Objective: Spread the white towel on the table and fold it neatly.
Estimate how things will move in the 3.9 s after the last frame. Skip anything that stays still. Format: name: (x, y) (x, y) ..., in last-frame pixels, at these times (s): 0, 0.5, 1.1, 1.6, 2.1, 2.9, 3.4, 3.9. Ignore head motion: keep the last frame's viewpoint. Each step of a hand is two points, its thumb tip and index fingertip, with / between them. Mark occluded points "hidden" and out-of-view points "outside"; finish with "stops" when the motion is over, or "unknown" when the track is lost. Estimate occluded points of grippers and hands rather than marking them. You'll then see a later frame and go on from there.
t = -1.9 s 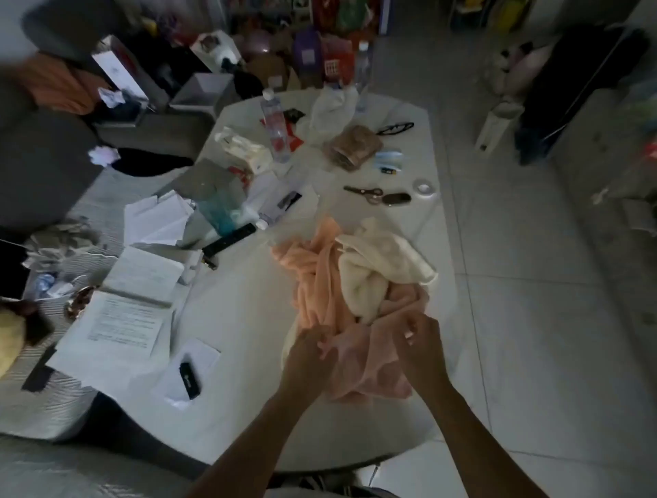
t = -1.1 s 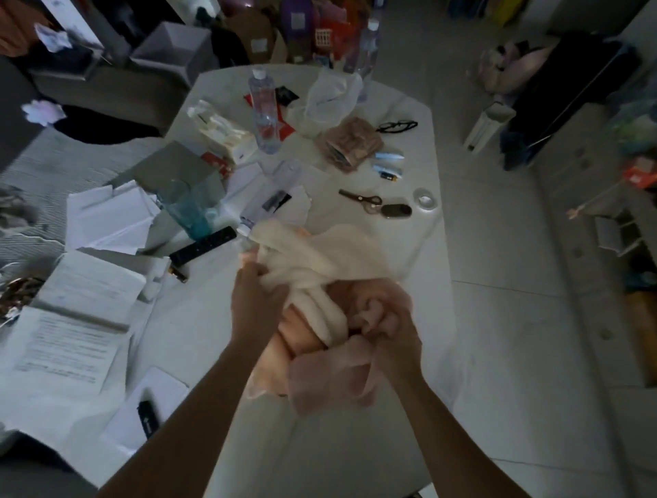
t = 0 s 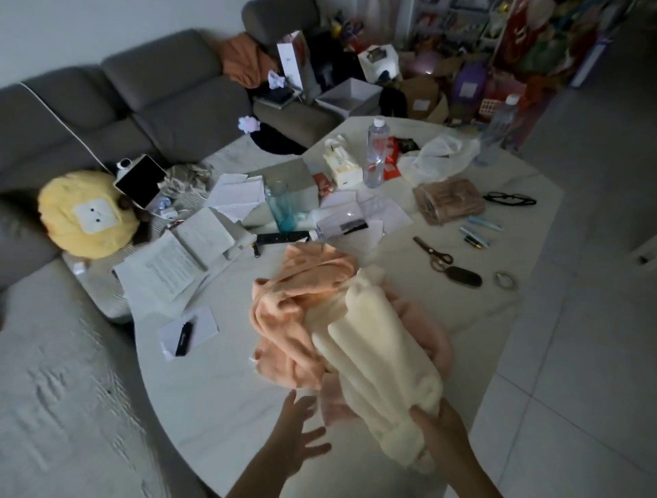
white towel: (378, 361) (362, 314) (393, 375) (336, 375) (325, 397) (340, 377) (337, 374) (343, 424)
left hand: (320, 392)/(315, 394) (324, 328)/(325, 328) (347, 372)/(353, 363) (305, 402)/(322, 393) (262, 394)/(285, 397) (269, 416)/(282, 409) (289, 382)/(295, 381) (268, 435)/(266, 457)
right hand: (410, 412)/(416, 397) (395, 337)/(400, 323) (477, 404)/(455, 385) (372, 376)/(381, 360) (357, 360)/(357, 343) (406, 393)/(416, 395) (388, 378)/(386, 375) outside

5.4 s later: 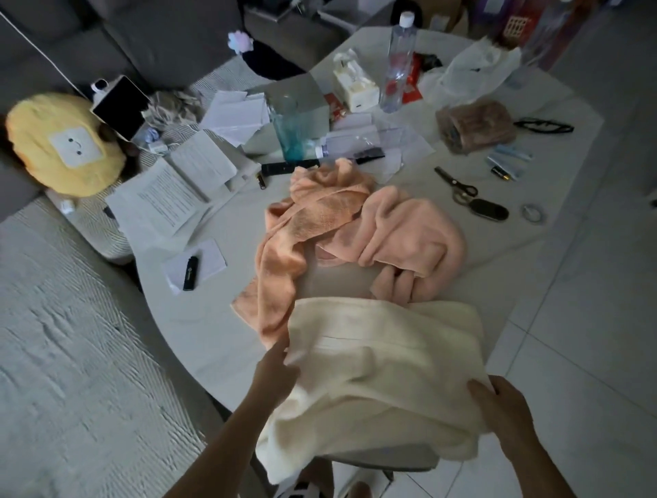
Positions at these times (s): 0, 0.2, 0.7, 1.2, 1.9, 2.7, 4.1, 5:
white towel: (378, 375) (377, 377) (337, 361) (346, 349) (373, 389) (369, 376) (375, 388) (378, 407)
left hand: (296, 372)/(294, 332) (310, 332)/(302, 335) (257, 323)/(253, 326) (252, 352)/(263, 345) (282, 333)/(282, 322) (290, 297)/(285, 299) (289, 477)/(277, 471) outside/(266, 493)
right hand: (470, 384)/(474, 381) (459, 349)/(471, 352) (401, 324)/(407, 309) (442, 336)/(438, 342) (463, 352)/(462, 357) (449, 311)/(454, 311) (481, 456)/(474, 449) (513, 442)/(506, 455)

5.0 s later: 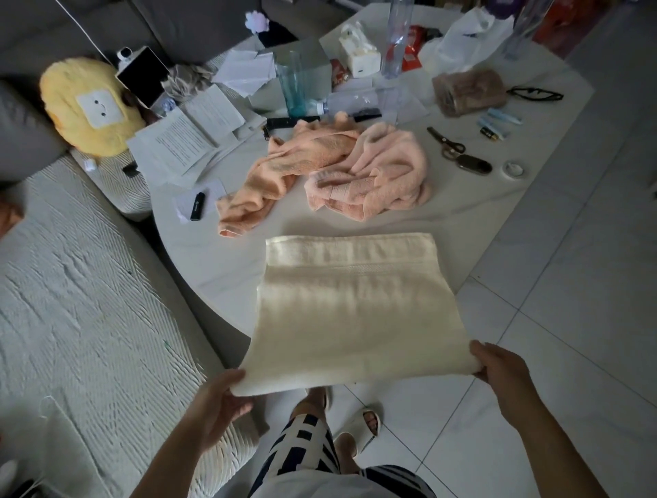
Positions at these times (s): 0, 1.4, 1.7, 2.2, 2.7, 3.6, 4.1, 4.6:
white towel: (354, 313) (352, 298) (352, 292) (350, 302) (350, 303) (351, 281) (354, 281) (356, 269)
left hand: (247, 379)/(252, 380) (248, 270)/(248, 274) (270, 259)/(275, 272) (271, 281)/(271, 287) (288, 264)/(284, 264) (293, 236)/(291, 234) (288, 233)/(281, 233) (281, 254)/(273, 248)
right hand: (472, 347)/(465, 358) (466, 273)/(462, 270) (439, 259)/(433, 261) (436, 278)/(430, 278) (420, 258)/(421, 256) (422, 235)/(425, 234) (432, 240)/(434, 239) (452, 252)/(450, 250)

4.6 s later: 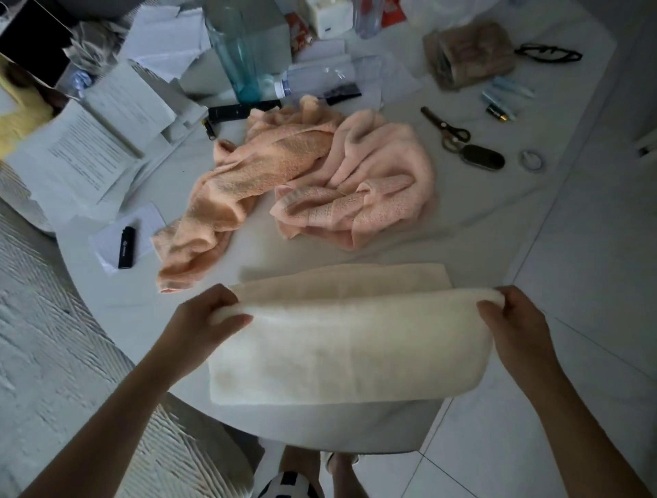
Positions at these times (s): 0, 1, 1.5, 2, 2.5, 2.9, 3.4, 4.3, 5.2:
white towel: (354, 339) (346, 330) (337, 335) (361, 338) (372, 375) (389, 382) (399, 321) (393, 307) (395, 303)
left hand: (249, 322)/(237, 317) (237, 317)/(249, 317) (232, 368)/(224, 355) (293, 412)/(307, 391) (284, 450)/(291, 414) (331, 492)/(326, 412) (374, 258)/(366, 253) (358, 257)/(361, 239) (380, 240)/(384, 231)
right hand: (479, 304)/(476, 300) (450, 331)/(455, 321) (437, 312)/(438, 300) (332, 434)/(316, 446) (405, 450)/(410, 431) (393, 486)/(404, 448) (463, 302)/(454, 299) (446, 290)/(455, 269) (450, 268)/(459, 265)

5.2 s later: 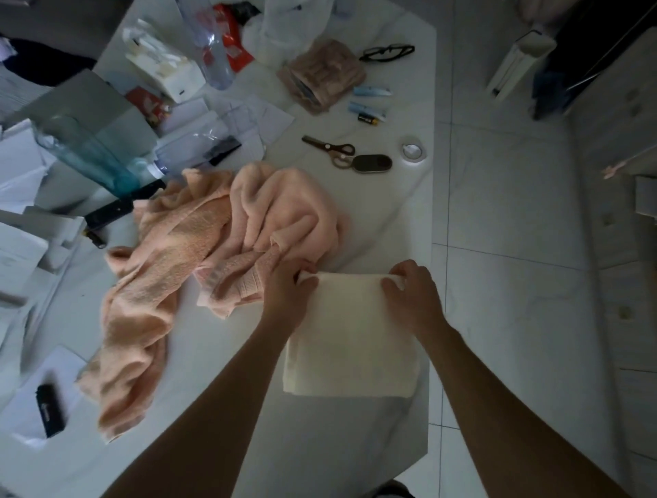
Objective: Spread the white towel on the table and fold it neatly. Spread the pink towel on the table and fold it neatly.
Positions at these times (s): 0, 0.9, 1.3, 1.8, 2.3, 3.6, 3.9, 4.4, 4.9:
white towel: (351, 335) (385, 283) (388, 273) stops
pink towel: (272, 231) (272, 231) (272, 231) (271, 230) (286, 353) (236, 419) (248, 433) (213, 385) (288, 429)
left hand: (313, 282)/(314, 272) (339, 278)/(334, 249) (393, 287)/(383, 256) (307, 236)/(298, 220) (278, 448)/(270, 426) (187, 459)/(192, 418) (183, 470)/(199, 443) (18, 425)/(73, 375) outside
right hand: (384, 280)/(390, 273) (414, 291)/(431, 278) (418, 277)/(428, 247) (382, 261)/(380, 238) (290, 351)/(289, 339) (248, 390)/(258, 382) (259, 405)/(270, 421) (284, 278)/(306, 291) (395, 416)/(396, 419)

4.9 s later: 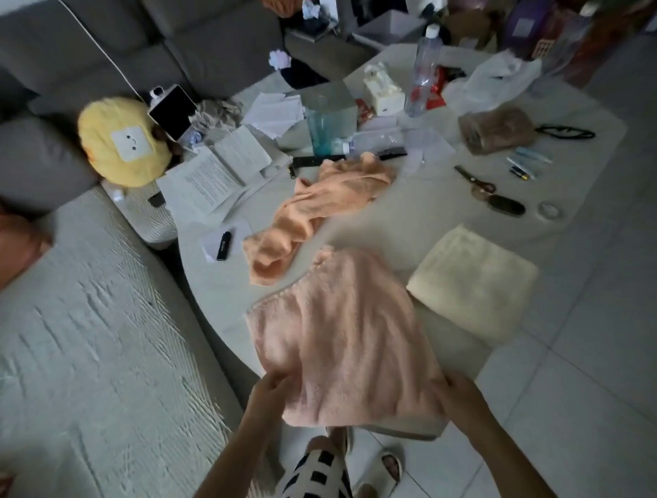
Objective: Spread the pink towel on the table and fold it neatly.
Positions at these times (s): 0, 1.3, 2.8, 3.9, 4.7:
pink towel: (344, 344) (335, 336) (330, 336) (326, 321) (332, 344)
left hand: (295, 384)/(300, 383) (298, 311)/(294, 319) (289, 290)/(281, 290) (279, 274)/(287, 270) (301, 272)/(300, 246)
right hand: (430, 384)/(428, 388) (339, 264)/(328, 262) (305, 277)/(307, 279) (337, 245)/(326, 238) (350, 275)/(348, 277)

